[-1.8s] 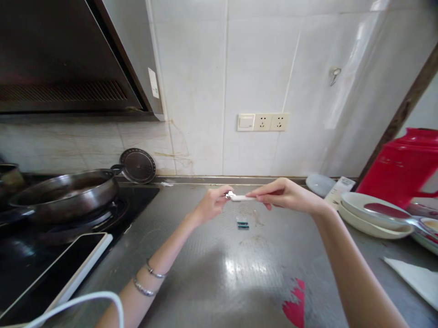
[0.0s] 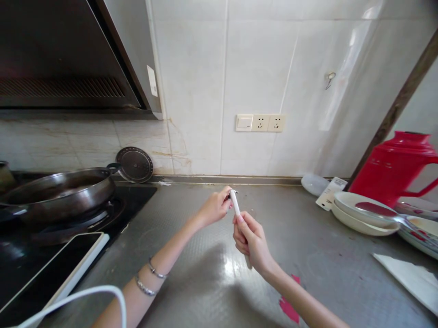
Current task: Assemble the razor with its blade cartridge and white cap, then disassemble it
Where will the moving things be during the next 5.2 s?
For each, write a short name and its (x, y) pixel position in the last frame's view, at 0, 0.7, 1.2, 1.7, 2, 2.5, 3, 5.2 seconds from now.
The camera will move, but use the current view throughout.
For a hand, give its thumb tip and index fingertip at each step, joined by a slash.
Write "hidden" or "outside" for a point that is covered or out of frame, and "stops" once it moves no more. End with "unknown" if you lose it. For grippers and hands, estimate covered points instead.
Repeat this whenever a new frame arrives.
black and silver razor handle: (228, 197) (226, 195) (222, 198) (212, 208) (206, 216) (208, 221) (208, 224) (214, 232)
white toothbrush: (242, 229) (258, 219) (268, 223) (251, 234) (241, 238) (229, 240) stops
left hand: (230, 201)/(234, 200) (230, 201)/(232, 200) (227, 198)/(228, 195) (216, 204)/(215, 201) (210, 210)/(207, 207) (214, 215)/(210, 212) (214, 216)/(210, 214) (220, 226)/(217, 222)
right hand: (240, 213)/(237, 223) (254, 204)/(251, 212) (258, 213)/(257, 215) (241, 221)/(243, 230) (237, 223)/(239, 229) (228, 225)/(228, 225) (232, 219)/(234, 222) (244, 220)/(242, 224)

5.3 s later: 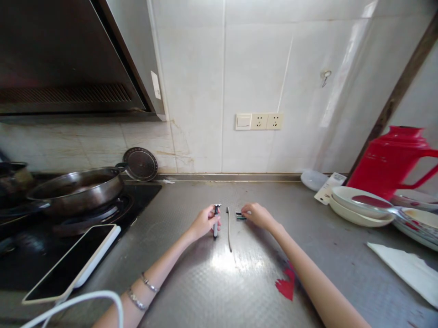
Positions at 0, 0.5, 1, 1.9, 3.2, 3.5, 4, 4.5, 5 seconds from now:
black and silver razor handle: (216, 222) (217, 219) (219, 216) (217, 214) (225, 210) stops
green and black blade cartridge: (240, 214) (240, 209) (230, 206) (227, 209) (226, 191) stops
left hand: (221, 217)/(219, 214) (222, 213)/(220, 210) (224, 211)/(221, 209) (222, 209)/(217, 206) (232, 208)/(226, 211) stops
right hand: (244, 213)/(242, 217) (243, 209)/(241, 211) (234, 207)/(231, 208) (232, 212)/(227, 209) (232, 193)/(228, 191) stops

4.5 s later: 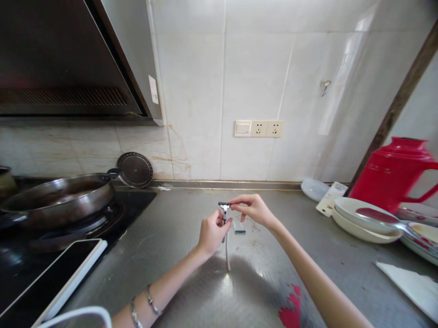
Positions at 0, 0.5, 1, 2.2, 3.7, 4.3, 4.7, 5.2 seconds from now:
black and silver razor handle: (224, 223) (225, 224) (226, 225) (216, 217) (217, 239) stops
green and black blade cartridge: (224, 203) (225, 204) (226, 205) (214, 197) (215, 224) stops
green and black blade cartridge: hidden hidden hidden hidden (213, 218) (214, 218) (214, 217) (227, 212)
left hand: (231, 220)/(223, 225) (232, 220)/(224, 225) (233, 220)/(226, 225) (220, 206)/(222, 208) (206, 219)/(208, 220) (211, 219)/(211, 221) (209, 217)/(210, 220) (223, 214)/(224, 214)
right hand: (232, 208)/(227, 205) (231, 208)/(228, 206) (232, 208)/(229, 208) (216, 224)/(218, 232) (224, 232)/(227, 239) (250, 227)/(252, 235) (252, 226)/(254, 234) (246, 220)/(242, 215)

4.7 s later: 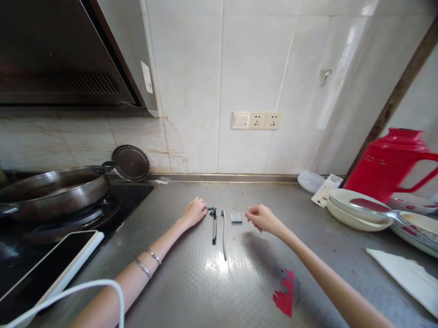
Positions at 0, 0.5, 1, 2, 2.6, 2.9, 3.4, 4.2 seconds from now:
green and black blade cartridge: (211, 209) (224, 203) (235, 210) (236, 218) (236, 218) (235, 218) (235, 219) (233, 209)
left hand: (206, 209)/(207, 211) (220, 205)/(221, 205) (232, 213)/(233, 212) (213, 214)/(213, 214) (214, 215)/(214, 215) (215, 216)/(215, 217) (216, 216)/(216, 217) (231, 206)/(231, 214)
right hand: (248, 216)/(250, 224) (242, 210)/(239, 206) (240, 214)/(238, 211) (242, 218)/(239, 218) (240, 217)/(238, 218) (238, 219)/(236, 220) (238, 217)/(237, 220) (237, 210)/(235, 212)

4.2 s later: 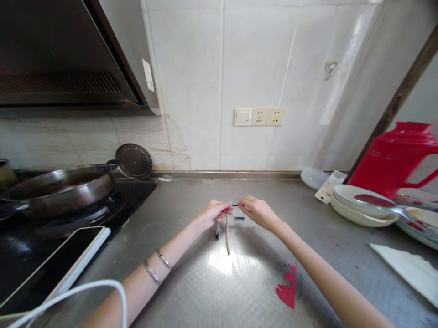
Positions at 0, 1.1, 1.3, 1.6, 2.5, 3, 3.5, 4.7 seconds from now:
black and silver razor handle: (218, 227) (218, 227) (218, 227) (218, 227) (218, 227) (218, 227) (217, 223) (291, 224)
green and black blade cartridge: (216, 208) (216, 208) (216, 208) (216, 208) (216, 208) (216, 208) (213, 210) (279, 208)
green and black blade cartridge: (235, 205) (237, 211) (239, 209) (239, 212) stops
left hand: (233, 202)/(233, 210) (234, 210)/(233, 212) (228, 206)/(229, 205) (225, 203)/(225, 203) (221, 203)/(221, 205) (222, 226)/(214, 232) (218, 230)/(215, 232) (232, 234)/(224, 234)
right hand: (240, 206)/(238, 208) (238, 208)/(239, 212) (241, 207)/(240, 210) (242, 209)/(239, 212) (242, 212)/(239, 215) (250, 212)/(247, 214) (243, 215)/(240, 218) (286, 219)/(291, 227)

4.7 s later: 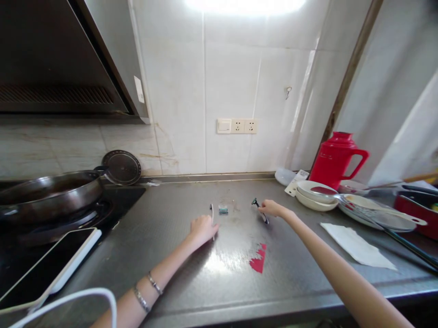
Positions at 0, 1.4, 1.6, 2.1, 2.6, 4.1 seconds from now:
white toothbrush: (213, 222) (246, 212) (270, 208) (273, 216) stops
green and black blade cartridge: (223, 210) (223, 210) (223, 210) (223, 210) (223, 209) (259, 208)
clear plastic cartridge case: (223, 210) (223, 210) (223, 210) (223, 210) (223, 210) (259, 210)
left hand: (216, 225)/(209, 227) (243, 219)/(237, 221) (226, 212)/(222, 210) (220, 214)/(218, 206) (221, 216)/(219, 207) (231, 214)/(228, 207)
right hand: (260, 210)/(264, 216) (246, 206)/(248, 214) (265, 205)/(268, 212) (269, 212)/(271, 216) (267, 211)/(272, 217) (261, 217)/(253, 206)

